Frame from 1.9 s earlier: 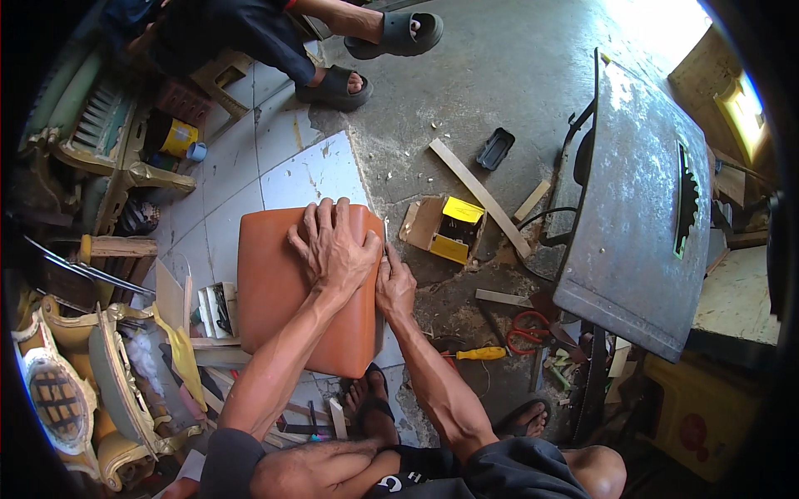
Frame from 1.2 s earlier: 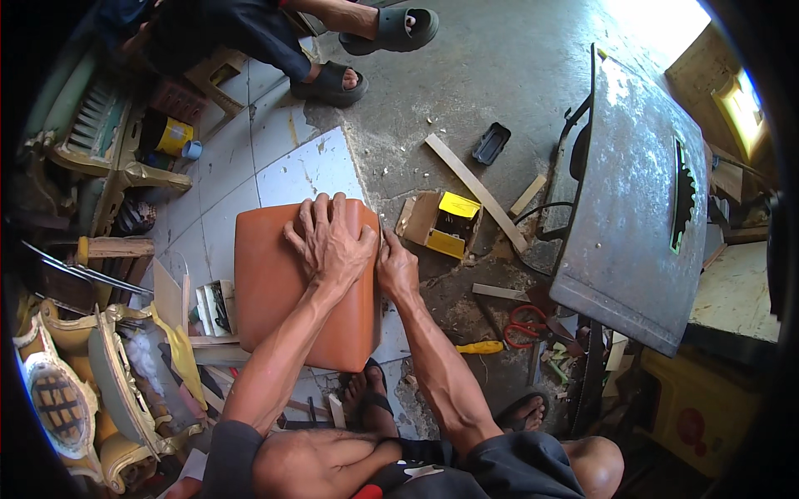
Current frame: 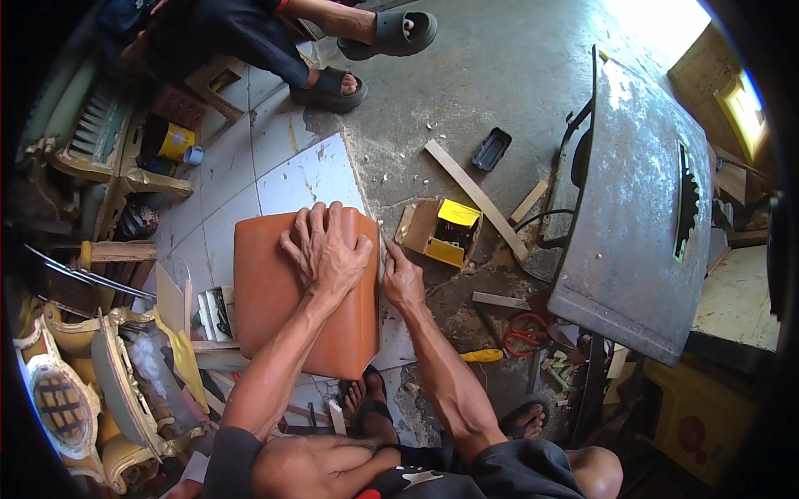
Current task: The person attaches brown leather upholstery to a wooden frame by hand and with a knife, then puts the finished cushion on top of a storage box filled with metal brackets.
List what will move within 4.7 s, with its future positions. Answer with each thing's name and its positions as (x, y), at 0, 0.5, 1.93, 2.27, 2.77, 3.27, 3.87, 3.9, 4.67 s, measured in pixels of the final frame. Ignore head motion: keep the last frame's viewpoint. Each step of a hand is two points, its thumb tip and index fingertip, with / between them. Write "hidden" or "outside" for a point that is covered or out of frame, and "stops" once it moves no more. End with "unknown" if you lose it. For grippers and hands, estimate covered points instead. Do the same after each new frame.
small knife: (382, 249) (392, 254) (398, 285) (398, 289) (398, 294) (398, 294) (398, 277) (397, 276) (396, 284)
left hand: (360, 240)/(336, 206) (356, 256)/(335, 219) (358, 300)/(358, 264) (360, 302)/(361, 268) (358, 301)/(359, 273) (358, 304)/(360, 273) (362, 280)/(360, 246) stops
right hand: (389, 254)/(388, 240) (398, 262)/(399, 250) (402, 295)/(401, 280) (407, 299)/(402, 280) (409, 308)/(402, 283) (411, 312)/(404, 287) (402, 288)/(405, 268) (401, 288)/(403, 268) (404, 299)/(402, 276)

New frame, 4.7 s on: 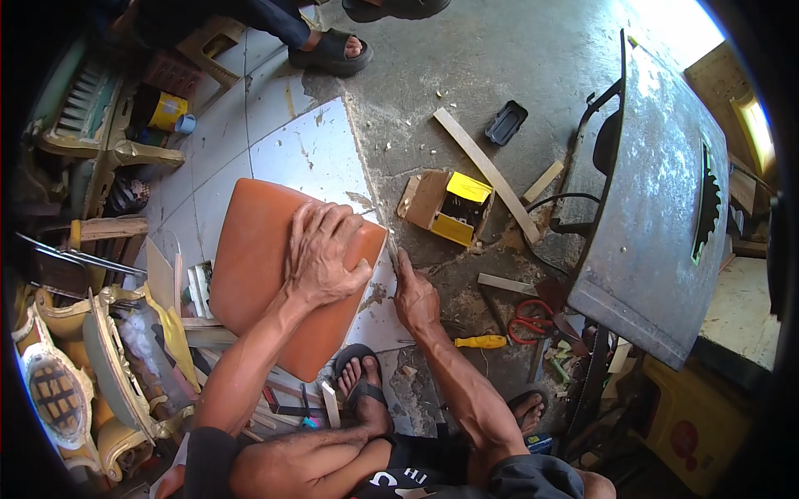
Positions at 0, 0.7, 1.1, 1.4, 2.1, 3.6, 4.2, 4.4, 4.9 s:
brown leather cushion on wooden frame: (293, 273) (286, 277) (279, 283) (248, 305) (210, 286) (208, 283) (203, 278) stops
small knife: (395, 259) (406, 242) (408, 232) (389, 268) (332, 255) (361, 220) (301, 256) (306, 234) (307, 238)
left hand: (360, 259)/(358, 221) (358, 252)/(353, 215) (347, 260)/(343, 221) (288, 284)/(288, 247) (287, 306)/(269, 228) (282, 288)/(244, 238) (273, 282)/(237, 233) stops
right hand: (402, 276)/(402, 251) (394, 248)/(398, 245) (390, 240)/(396, 227) (367, 272)/(371, 255) (315, 275)/(325, 248) (351, 221)/(360, 204) (301, 270)/(307, 237) (310, 248)/(322, 225) (308, 260)/(316, 226)

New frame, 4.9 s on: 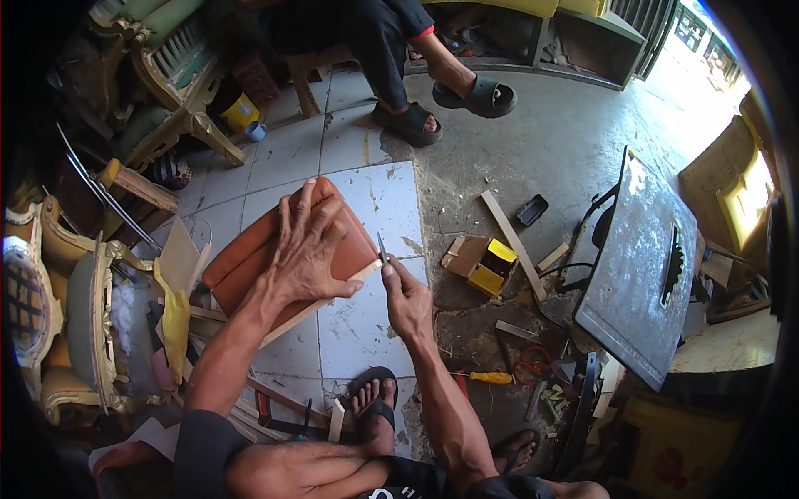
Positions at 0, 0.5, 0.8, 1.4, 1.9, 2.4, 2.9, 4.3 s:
small knife: (385, 257) (381, 271) (385, 267) (388, 255) (383, 269) (386, 269) (370, 270) (388, 253)
right hand: (385, 272)/(390, 251) (381, 284)/(387, 259) (387, 278)/(387, 257) (388, 268)/(393, 258) (382, 278)/(387, 255) (387, 273)/(389, 257) (369, 281)/(384, 252) (386, 266)/(393, 248)

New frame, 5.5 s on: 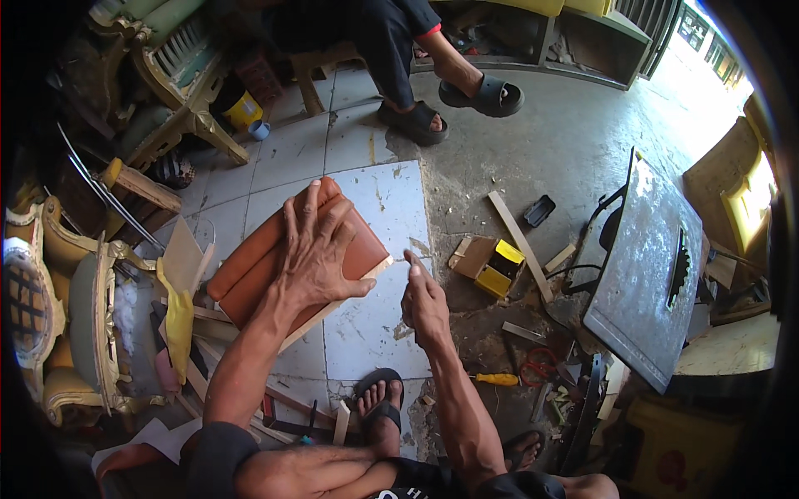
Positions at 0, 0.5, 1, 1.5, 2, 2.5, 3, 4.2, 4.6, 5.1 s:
brown leather cushion on wooden frame: (297, 262) (316, 277) stops
small knife: (411, 268) (411, 323) (408, 308) (408, 307) (405, 309) (405, 308) (404, 297) (402, 295) (406, 296) (399, 295)
left hand: (363, 279)/(351, 228) (376, 314)/(369, 275) (384, 312)/(371, 279) (383, 311)/(371, 278) (384, 313)/(372, 279) (383, 310)/(372, 274) (382, 308)/(370, 272) (381, 304)/(370, 270) stops
right hand: (413, 265)/(403, 260) (408, 295)/(403, 310) (388, 303)/(407, 318) (387, 302)/(406, 315) (385, 306)/(405, 313) (385, 301)/(404, 311) (384, 298)/(406, 308) (381, 293)/(401, 301) (385, 292)/(404, 305) (382, 290)/(398, 300)

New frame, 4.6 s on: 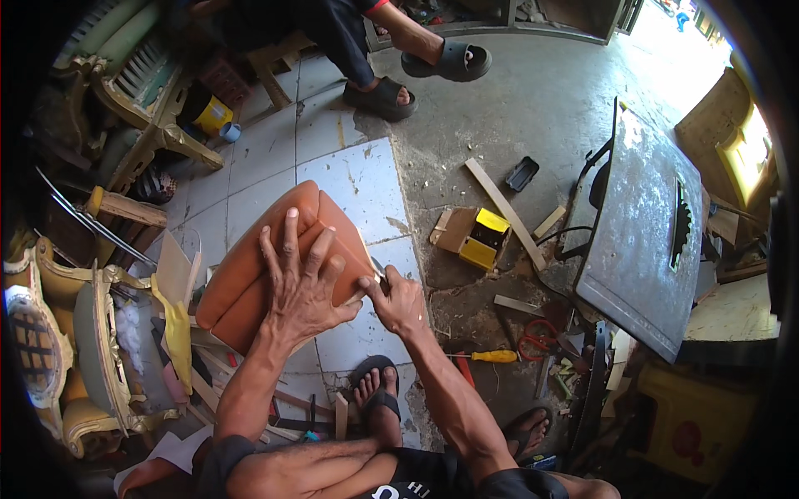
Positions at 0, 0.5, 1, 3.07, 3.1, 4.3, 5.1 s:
brown leather cushion on wooden frame: (283, 272) (280, 271) (279, 270) (282, 267) (281, 268) (284, 265) (307, 261)
small knife: (382, 279) (375, 279) (377, 272) (373, 276) (373, 276) (381, 256) (393, 292)
left hand: (355, 291)/(334, 260) (352, 287)/(332, 255) (351, 286)/(331, 251) (352, 288)/(333, 257) (351, 288)/(332, 257) (353, 274)/(333, 232) (378, 242)/(353, 199)
right hand: (358, 278)/(383, 288) (354, 277)/(376, 284) (352, 277)/(380, 282) (349, 277)/(375, 279) (349, 277)/(375, 280) (368, 252)/(386, 267) (402, 235)/(389, 250)

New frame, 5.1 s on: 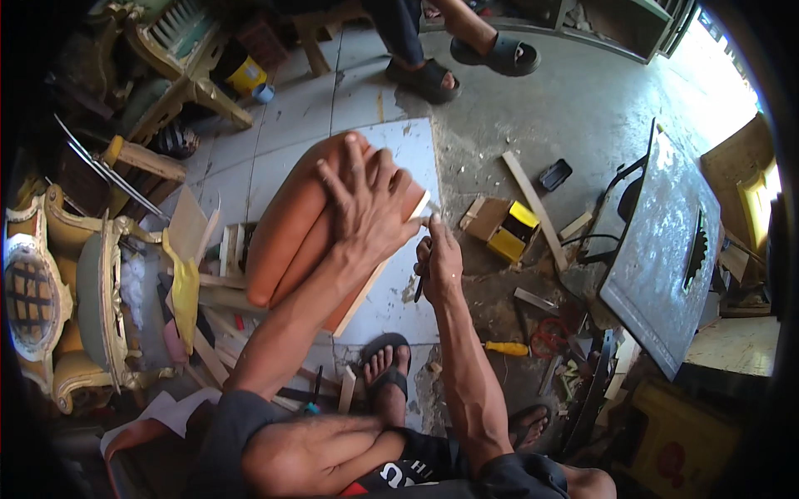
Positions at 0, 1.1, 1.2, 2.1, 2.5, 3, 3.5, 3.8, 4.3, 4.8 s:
brown leather cushion on wooden frame: (332, 231) (372, 213) (372, 213) (372, 213) (372, 213) (372, 213) (373, 204) (373, 217) (357, 233) (318, 256)
small knife: (423, 272) (468, 262) (458, 264) (494, 255) (527, 268) (543, 247) hidden hidden hidden hidden
left hand: (417, 220)/(398, 174) (384, 215)/(379, 192) (344, 213)/(328, 189) (388, 284)/(369, 249) (387, 212)/(361, 174) (451, 372)/(461, 360) (316, 204)/(286, 205) (338, 172)/(332, 153) (319, 272)/(296, 251) (279, 259)/(265, 234)
right hand: (440, 216)/(424, 230) (470, 248)/(468, 247) (461, 256)/(461, 251) (476, 244)/(474, 247) (505, 270)/(508, 271) (536, 262)/(539, 253) (428, 238)/(446, 218) (352, 369)/(354, 348) (413, 249)/(426, 231) (342, 321)/(381, 283)

